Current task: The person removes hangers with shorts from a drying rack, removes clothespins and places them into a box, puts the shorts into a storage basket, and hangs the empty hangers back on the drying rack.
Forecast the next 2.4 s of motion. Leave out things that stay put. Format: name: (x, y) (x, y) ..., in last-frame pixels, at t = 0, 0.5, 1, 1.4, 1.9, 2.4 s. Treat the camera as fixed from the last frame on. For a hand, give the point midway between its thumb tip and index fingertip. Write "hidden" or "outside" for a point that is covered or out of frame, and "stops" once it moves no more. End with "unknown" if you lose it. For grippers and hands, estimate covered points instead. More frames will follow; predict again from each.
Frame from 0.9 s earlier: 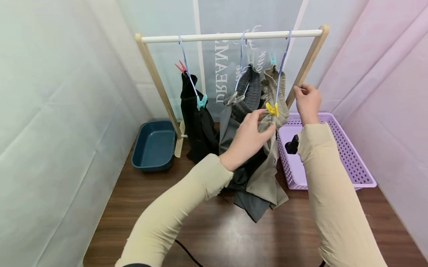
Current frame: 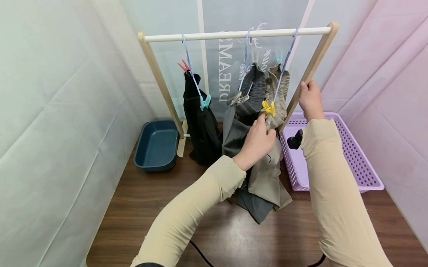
khaki shorts: (271, 153) (268, 147) (268, 145) (269, 145) (267, 143) (267, 141)
blue wire hanger: (283, 70) (284, 70) (284, 69) (282, 67) (274, 68) (270, 63)
yellow clothespin: (269, 108) (262, 106) (260, 106) (258, 105) (255, 104) (250, 99)
light blue clothespin: (280, 57) (289, 59) (289, 59) (288, 58) (284, 57) (283, 50)
left hand: (272, 119) (267, 116) (265, 115) (264, 115) (261, 114) (257, 111)

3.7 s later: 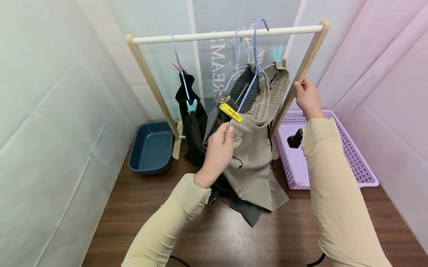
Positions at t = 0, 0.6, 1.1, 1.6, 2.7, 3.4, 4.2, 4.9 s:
khaki shorts: (254, 147) (251, 150) (251, 152) (245, 155) (243, 160) (274, 149) (308, 115) (373, 74)
blue wire hanger: (257, 71) (255, 76) (259, 81) (251, 85) (261, 99) (308, 74) (356, 11) outside
yellow clothespin: (231, 113) (229, 118) (229, 121) (217, 124) (214, 132) (255, 113) (297, 69) (366, 14)
light blue clothespin: (278, 56) (279, 60) (283, 64) (282, 69) (310, 86) (363, 62) outside hidden
left hand: (237, 124) (234, 129) (234, 133) (222, 137) (217, 146) (259, 128) (300, 88) (373, 36)
right hand: (299, 81) (332, 101) (374, 157) (377, 168) stops

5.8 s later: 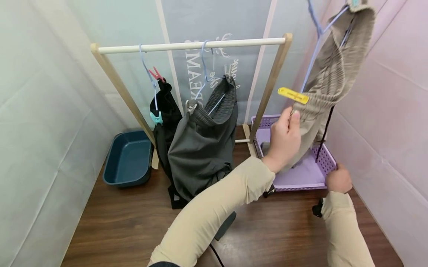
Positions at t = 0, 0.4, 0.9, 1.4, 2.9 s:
khaki shorts: (316, 108) (304, 130) (295, 141) (292, 150) (288, 152)
blue wire hanger: (321, 34) (305, 77) (294, 103) (285, 120) (289, 133)
yellow clothespin: (293, 96) (279, 123) (270, 140) (262, 149) (257, 153)
light blue clothespin: (355, 2) (333, 42) (319, 80) (310, 108) (321, 124)
left hand: (305, 110) (288, 135) (278, 151) (266, 158) (262, 162)
right hand: (345, 169) (344, 168) (343, 168) (344, 169) (346, 133)

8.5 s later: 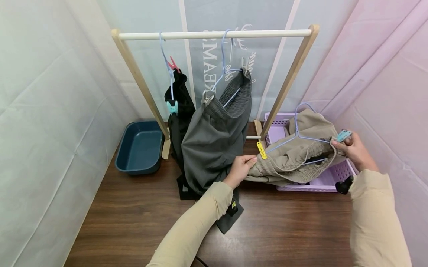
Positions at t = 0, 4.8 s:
yellow clothespin: (261, 151) (130, 109)
left hand: (262, 159) (127, 107)

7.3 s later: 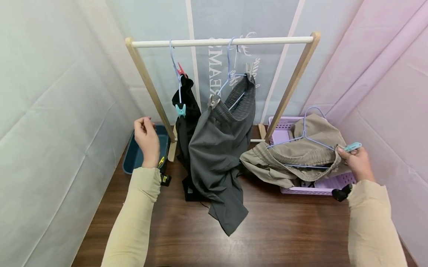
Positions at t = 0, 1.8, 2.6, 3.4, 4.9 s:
khaki shorts: (299, 155) hidden (303, 153) (303, 152) (314, 155)
blue wire hanger: (305, 136) hidden (306, 140) (303, 135) (279, 127)
light blue clothespin: (352, 147) hidden (351, 144) (355, 145) (340, 112)
left hand: (150, 118) (271, 148) (272, 152) (275, 141) (343, 103)

